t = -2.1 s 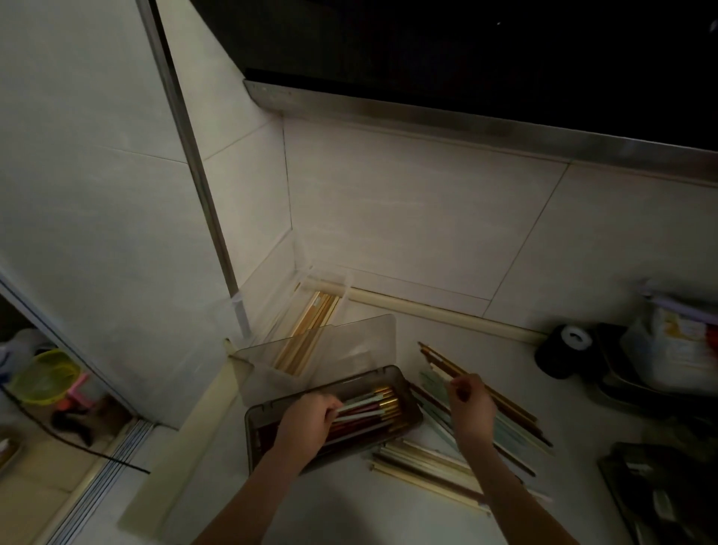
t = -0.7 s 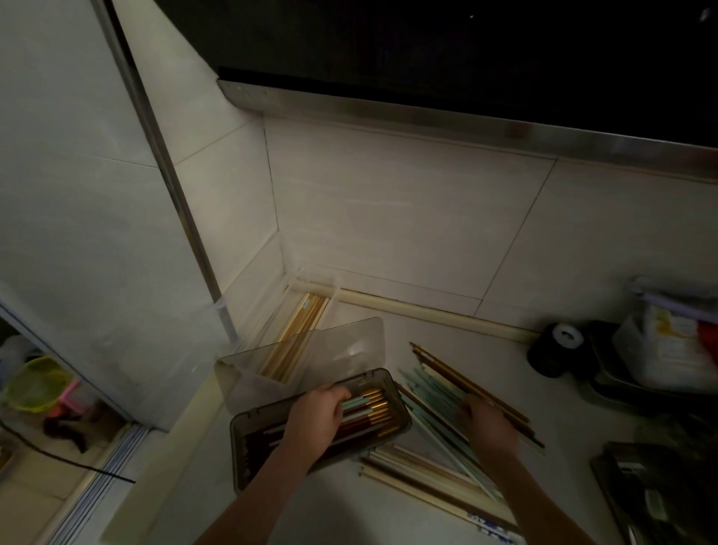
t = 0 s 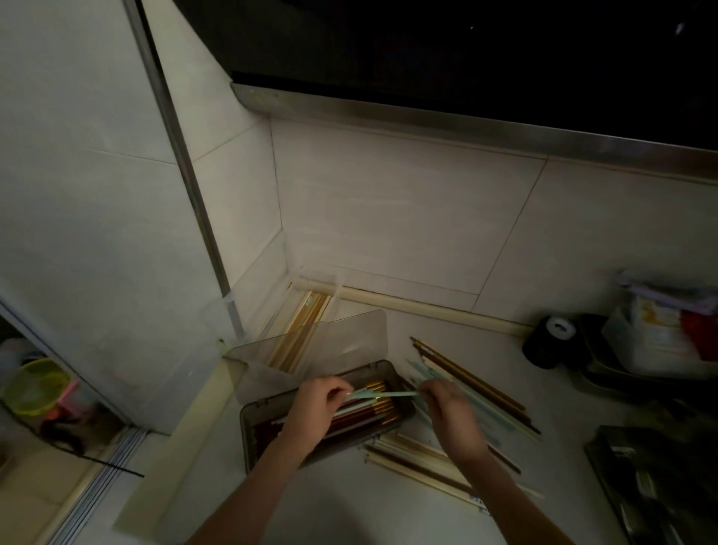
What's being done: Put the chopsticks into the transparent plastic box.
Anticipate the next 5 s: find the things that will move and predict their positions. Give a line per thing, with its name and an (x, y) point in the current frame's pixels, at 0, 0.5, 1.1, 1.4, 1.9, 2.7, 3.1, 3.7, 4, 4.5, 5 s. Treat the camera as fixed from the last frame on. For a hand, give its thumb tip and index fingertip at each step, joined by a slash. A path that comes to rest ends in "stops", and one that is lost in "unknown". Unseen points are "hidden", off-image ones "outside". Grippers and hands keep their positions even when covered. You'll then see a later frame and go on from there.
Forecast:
mint green chopstick: (381, 394) (346, 390) (327, 381) (351, 379) (337, 399) hidden hidden hidden hidden hidden hidden
mint green chopstick: hidden hidden hidden hidden hidden hidden (471, 405) (490, 393) (472, 368) (375, 385) (338, 398)
left hand: (349, 388)/(354, 384) (305, 396)/(306, 386) (335, 375)/(342, 376) (345, 386)/(347, 372) (351, 392)/(355, 381) (418, 380)/(426, 374) (422, 381)/(432, 368) (444, 379)/(449, 378) (449, 398)/(459, 401) (346, 405)/(346, 399) (319, 418)/(323, 407)
right hand: (424, 397)/(415, 392) (398, 389)/(384, 384) (352, 370)/(351, 360) (365, 369)/(364, 369) (466, 385)/(462, 384) (482, 421)/(487, 404) (493, 412)/(483, 407) (489, 395)/(481, 387) (464, 362)/(444, 354) (422, 365)/(421, 365) (393, 391)/(376, 389)

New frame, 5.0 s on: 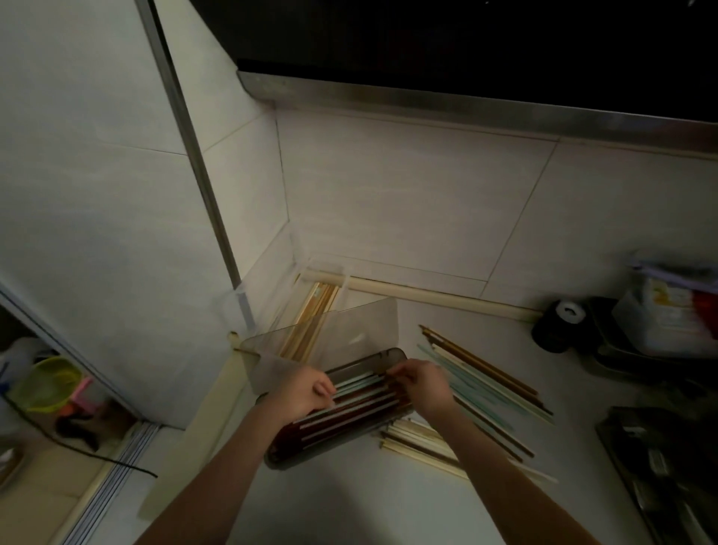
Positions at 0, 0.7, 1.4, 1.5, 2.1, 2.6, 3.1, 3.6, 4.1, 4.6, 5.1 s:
smoky plastic box with hinged lid: (339, 407) (339, 407) (339, 407) (339, 407) (339, 407) (338, 399) (351, 392) (357, 390) stops
mint green chopstick: hidden (476, 394) (447, 354) (435, 343) (357, 371) hidden hidden hidden hidden hidden hidden
pair of mint green chopsticks: hidden hidden hidden hidden hidden hidden hidden hidden (475, 398) (441, 355) (409, 370)
left hand: (333, 405)/(336, 395) (427, 357)/(433, 353) (438, 322)/(442, 326) (436, 316)/(437, 320) (382, 363)/(381, 348) (385, 362)/(387, 355) (399, 360)/(403, 356) (402, 361)/(408, 357) (400, 363)/(408, 357) (417, 339)/(421, 331) (361, 383)/(360, 378)
right hand: (405, 377)/(389, 376) (495, 398)/(489, 395) (457, 383)/(461, 387) (447, 371)/(452, 378) (455, 381)/(453, 377) (412, 384)/(413, 385) (432, 384)/(426, 388) (494, 408)/(484, 382) (493, 411)/(496, 393) (472, 376)/(466, 379) (444, 363)/(431, 352)

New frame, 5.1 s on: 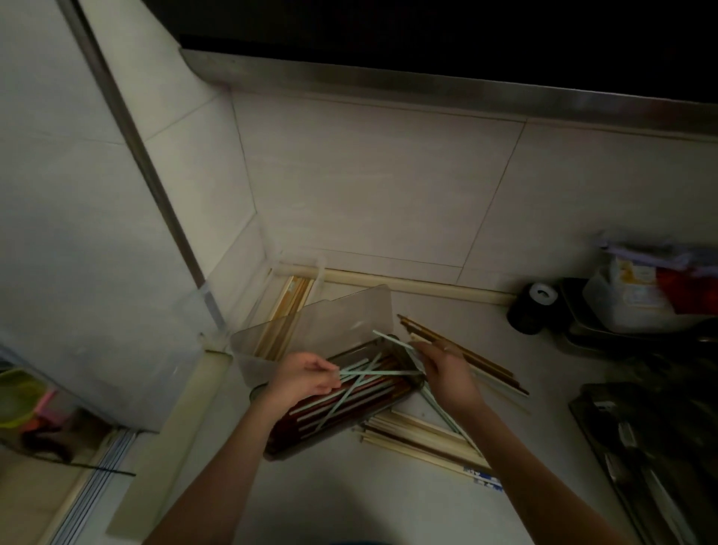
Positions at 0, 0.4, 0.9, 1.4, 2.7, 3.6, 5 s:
pair of mint green chopsticks: (387, 362) (348, 377) (348, 390) hidden hidden hidden hidden
pair of mint green chopsticks: hidden hidden hidden hidden hidden (466, 383) (377, 342)
left hand: (338, 378)/(337, 373) (315, 383)/(320, 375) (368, 393)/(355, 385) (376, 393)/(373, 393) (375, 393)/(374, 389) (383, 399)/(379, 385) (374, 328)/(382, 326)
right hand: (421, 353)/(408, 342) (383, 373)/(365, 362) (453, 371)/(446, 358) (394, 427)/(404, 377) (448, 371)/(457, 361) (476, 386)/(487, 384) (396, 360)/(391, 364)

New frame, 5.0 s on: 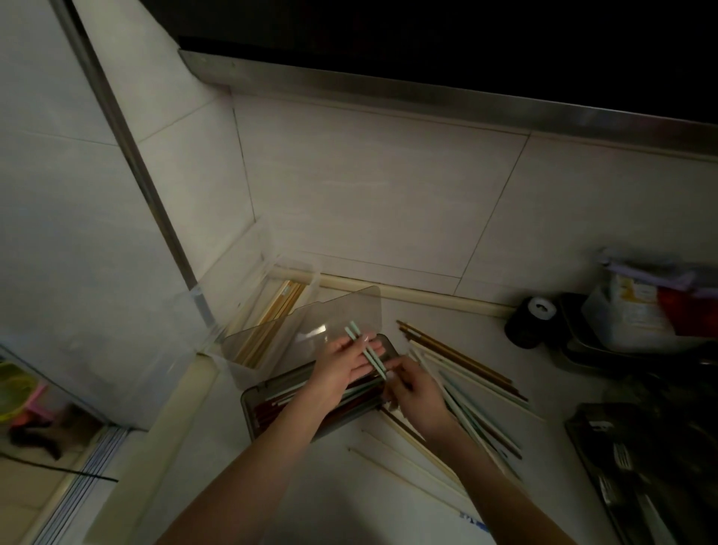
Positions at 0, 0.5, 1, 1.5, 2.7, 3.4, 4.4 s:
pair of mint green chopsticks: (370, 353) (339, 372) (354, 369) (343, 382) hidden hidden hidden
mint green chopstick: hidden hidden hidden hidden (404, 356) (350, 382) hidden
left hand: (368, 338)/(376, 336) (332, 312)/(347, 319) (373, 353)/(372, 350) (352, 368)/(364, 355) (392, 359)/(392, 351) (339, 380)/(348, 370) (422, 385)/(428, 355)
right hand: (389, 372)/(383, 377) (369, 369)/(383, 354) (383, 345)/(381, 341) (477, 378)/(469, 379) (418, 368)/(407, 359) (463, 390)/(456, 383) (436, 351)/(459, 321)

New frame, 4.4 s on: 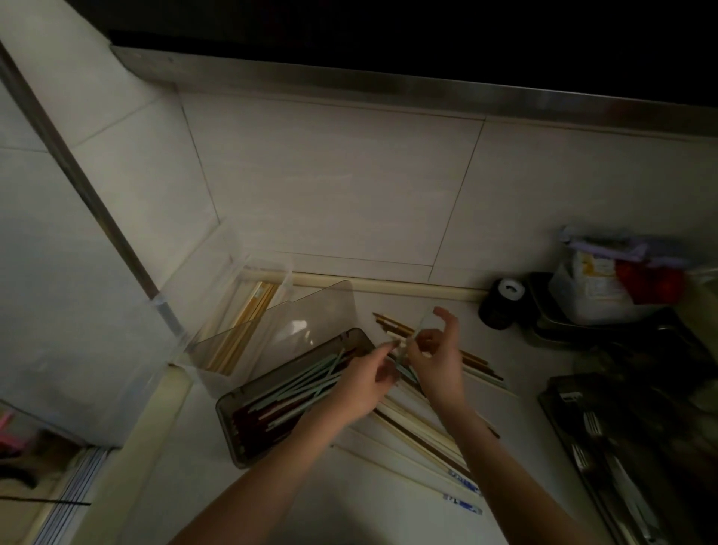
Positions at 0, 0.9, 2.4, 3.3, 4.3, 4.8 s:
mint green chopstick: (413, 336) (329, 361) hidden hidden hidden hidden
mint green chopstick: hidden (417, 374) (374, 354) (328, 382) hidden hidden
left hand: (399, 374)/(402, 345) (304, 372)/(316, 357) (335, 359)/(340, 357) (315, 397)/(316, 391) (314, 397)/(315, 393) (343, 361)/(341, 349)
right hand: (409, 339)/(430, 309) (431, 394)/(428, 388) (418, 342)/(415, 340) (443, 391)/(434, 389) (445, 395)/(453, 375) (423, 366)/(421, 364)

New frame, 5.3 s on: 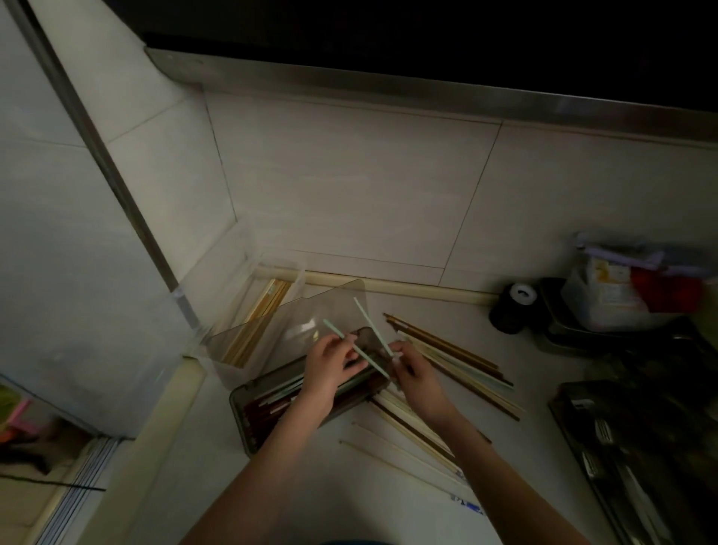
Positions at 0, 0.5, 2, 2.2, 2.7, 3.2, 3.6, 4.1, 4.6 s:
mint green chopstick: (357, 349) (304, 353) hidden hidden hidden hidden hidden hidden hidden
mint green chopstick: (375, 329) (349, 353) hidden hidden hidden hidden hidden hidden hidden
mint green chopstick: hidden hidden hidden hidden hidden hidden hidden (450, 374) (407, 332)
left hand: (353, 338)/(354, 344) (281, 327)/(292, 338) (317, 372)/(330, 364) (321, 370)/(333, 361) (322, 369)/(336, 360) (324, 372)/(339, 362) (324, 373)/(339, 364) (329, 373)/(343, 365) (377, 363)/(376, 350)
right hand: (391, 358)/(381, 359) (384, 353)/(369, 348) (492, 385)/(482, 364) (489, 380)/(482, 363) (486, 376)/(477, 367) (480, 377)/(474, 371) (470, 384)/(469, 382) (462, 388)/(464, 384) (401, 340)/(403, 337)

